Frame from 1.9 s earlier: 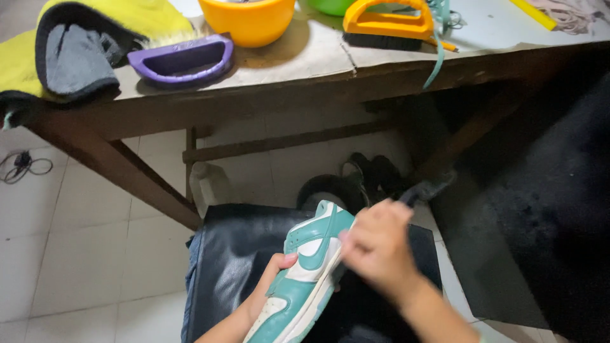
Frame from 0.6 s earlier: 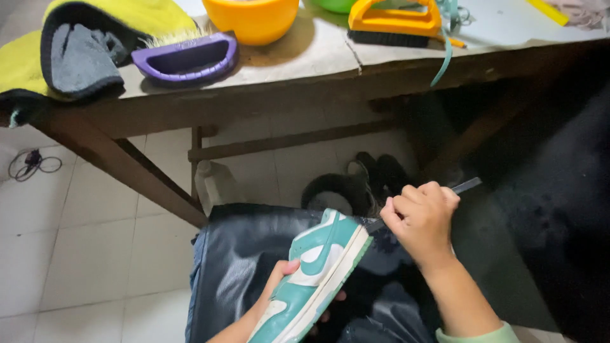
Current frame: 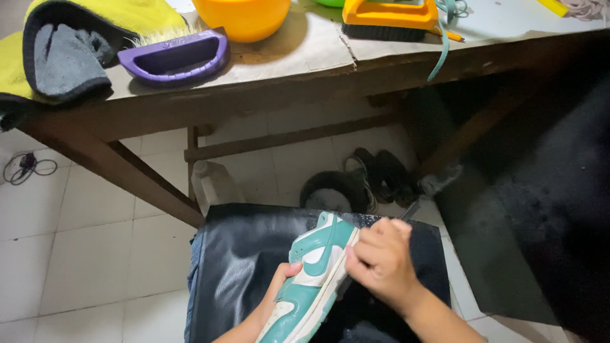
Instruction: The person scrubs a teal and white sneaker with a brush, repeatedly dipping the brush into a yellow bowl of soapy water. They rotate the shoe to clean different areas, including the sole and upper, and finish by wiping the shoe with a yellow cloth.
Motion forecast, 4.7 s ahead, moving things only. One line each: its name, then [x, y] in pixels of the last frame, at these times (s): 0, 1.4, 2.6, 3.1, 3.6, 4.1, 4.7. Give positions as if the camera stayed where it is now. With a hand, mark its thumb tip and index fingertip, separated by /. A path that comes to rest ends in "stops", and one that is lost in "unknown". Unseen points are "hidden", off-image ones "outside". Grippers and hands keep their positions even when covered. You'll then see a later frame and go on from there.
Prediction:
teal and white sneaker: [308, 283] [306, 276] [292, 264] [300, 260] [310, 281] stops
black toothbrush-style brush: [378, 246] [378, 241] [361, 246] [360, 244] [394, 218] [395, 222] [391, 231]
left hand: [301, 265]/[324, 277] [293, 263]/[317, 281] [280, 260]/[319, 256] [283, 249]/[315, 246] [296, 272]/[327, 277] [298, 275]/[323, 282] [296, 274]/[321, 274]
right hand: [348, 245]/[368, 266] [349, 237]/[359, 254] [337, 231]/[357, 252] [343, 226]/[358, 248] [373, 209]/[387, 225] [371, 214]/[384, 230] [365, 221]/[377, 241]

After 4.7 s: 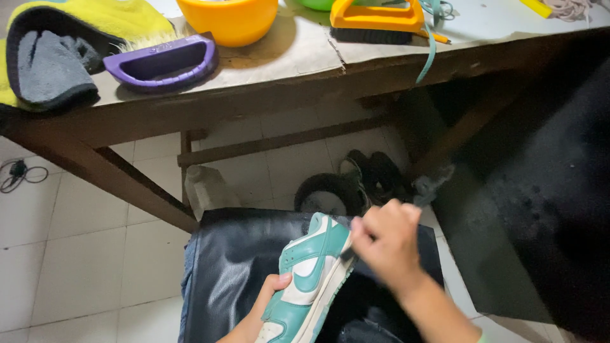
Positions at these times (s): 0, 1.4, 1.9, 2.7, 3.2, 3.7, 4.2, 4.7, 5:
teal and white sneaker: [307, 286] [309, 285] [310, 285] [298, 272] [287, 275] [281, 284] [283, 279] stops
black toothbrush-style brush: [383, 232] [385, 237] [393, 227] [397, 250] [354, 247] [376, 237] [387, 216] [400, 194] [384, 200]
left hand: [291, 277]/[316, 276] [295, 280]/[320, 286] [295, 281]/[319, 286] [265, 280]/[304, 244] [286, 246]/[280, 239] [316, 238]/[306, 253] [309, 235]/[301, 252] [307, 230]/[306, 244] [314, 235]/[301, 252]
right hand: [357, 222]/[370, 242] [363, 234]/[380, 254] [369, 222]/[385, 240] [371, 241]/[346, 237] [335, 244]/[324, 211] [335, 235]/[360, 257] [348, 208]/[367, 237] [358, 195]/[360, 208] [347, 203]/[351, 212]

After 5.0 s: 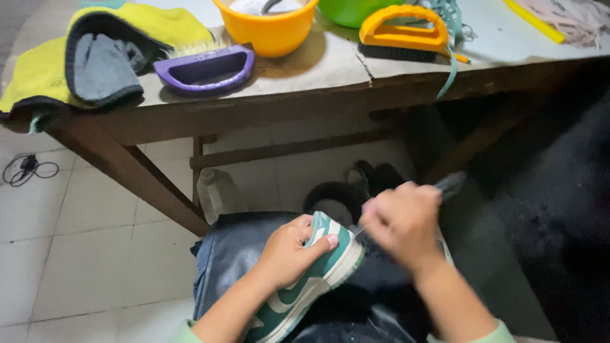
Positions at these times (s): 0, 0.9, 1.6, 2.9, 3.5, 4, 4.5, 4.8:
teal and white sneaker: [305, 284] [305, 291] [310, 295] [330, 296] [331, 300] [306, 298] [307, 289] [308, 287]
black toothbrush-style brush: [405, 209] [398, 224] [432, 209] [415, 209] [415, 213] [405, 242] [435, 209] [434, 199]
left hand: [333, 239]/[319, 256] [333, 250]/[332, 256] [335, 253]/[329, 263] [337, 281]/[334, 284] [338, 284]/[333, 288] [334, 263]/[327, 271] [332, 249]/[327, 260] [335, 246]/[328, 260]
right hand: [368, 210]/[371, 218] [360, 220]/[376, 239] [390, 205]/[391, 218] [381, 209]/[397, 224] [382, 212]/[396, 227] [359, 239]/[377, 263] [392, 199]/[402, 223] [396, 192]/[405, 214]

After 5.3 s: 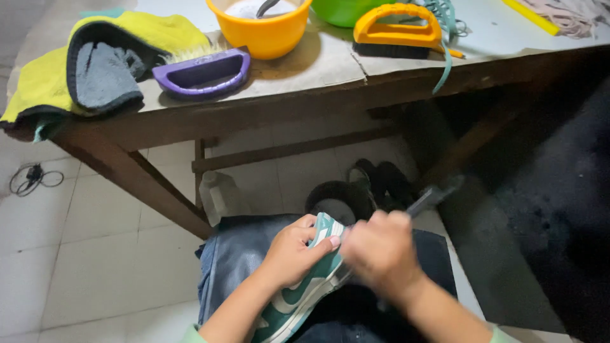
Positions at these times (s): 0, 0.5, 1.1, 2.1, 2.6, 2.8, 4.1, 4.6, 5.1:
teal and white sneaker: [303, 288] [307, 285] [303, 280] [308, 240] [293, 233] [300, 229] [269, 175] [280, 183] [288, 245]
black toothbrush-style brush: [386, 235] [417, 212] [409, 206] [389, 209] [359, 262] [356, 244] outside outside [362, 150]
left hand: [335, 240]/[322, 256] [333, 243]/[328, 256] [325, 237]/[299, 239] [303, 224]/[323, 224] [274, 202]/[310, 211] [280, 201]/[320, 211] [305, 199]/[246, 103] [308, 226]/[272, 123] [304, 286]/[303, 182]
right hand: [342, 240]/[354, 254] [380, 203]/[393, 226] [385, 192]/[399, 213] [347, 207]/[363, 226] [323, 295]/[317, 217] [321, 288]/[320, 208] [302, 0]/[275, 16] outside [343, 147]/[328, 138]

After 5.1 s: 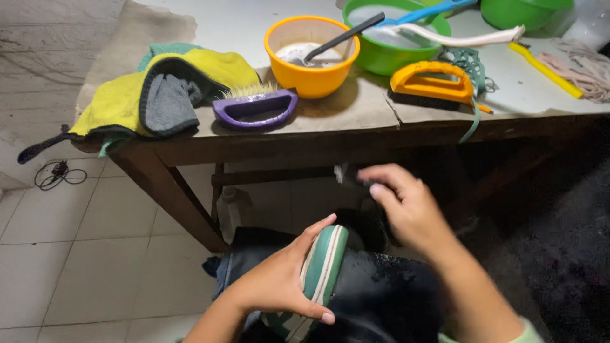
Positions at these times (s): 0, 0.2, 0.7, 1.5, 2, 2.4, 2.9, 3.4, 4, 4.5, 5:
teal and white sneaker: [317, 276] [340, 289] [351, 308] [355, 316] [357, 322] [354, 292] [359, 284] [358, 279] stops
black toothbrush-style brush: [393, 191] [422, 226] [421, 247] [442, 242] [433, 238] [410, 284] [412, 277] [421, 284] [445, 250] [455, 241] [454, 253]
left hand: [332, 320]/[333, 215] [352, 332]/[355, 247] outside/[367, 272] outside/[372, 279] outside/[373, 283] outside/[366, 249] outside/[353, 226] [361, 329]/[384, 251] [344, 339]/[383, 271] outside/[384, 273] outside/[381, 272]
right hand: [375, 188]/[360, 177] [386, 218]/[411, 244] [385, 245]/[409, 266] [393, 244]/[422, 267] [388, 235]/[407, 254] [388, 291]/[359, 239] [384, 288]/[353, 246] [394, 289]/[370, 267] [396, 252]/[422, 271] [402, 244]/[429, 264] [400, 253]/[429, 276]

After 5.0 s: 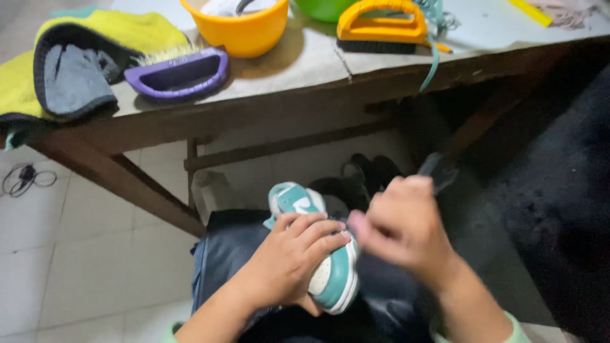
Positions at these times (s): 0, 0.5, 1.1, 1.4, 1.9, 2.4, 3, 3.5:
teal and white sneaker: [319, 250] [315, 259] [316, 263] [316, 263] [309, 261] [239, 206] [174, 172] [182, 188]
black toothbrush-style brush: [396, 210] [378, 247] [382, 236] [383, 237] [382, 196] [312, 13] outside hidden
yellow and grey cloth: [82, 65] [82, 65] [82, 65] [82, 65] [82, 65] [82, 65] [54, 84] outside
left hand: [312, 321]/[343, 238] [318, 326]/[341, 236] [311, 328]/[336, 238] [313, 330]/[335, 242] [317, 325]/[323, 233] [264, 242]/[234, 163] [196, 188]/[175, 132] [205, 196]/[174, 140]
right hand: [351, 216]/[381, 237] [330, 258]/[366, 280] [340, 237]/[369, 261] [340, 238]/[371, 256] [348, 192]/[372, 208] [288, 32]/[281, 23] [101, 64]/outside unknown

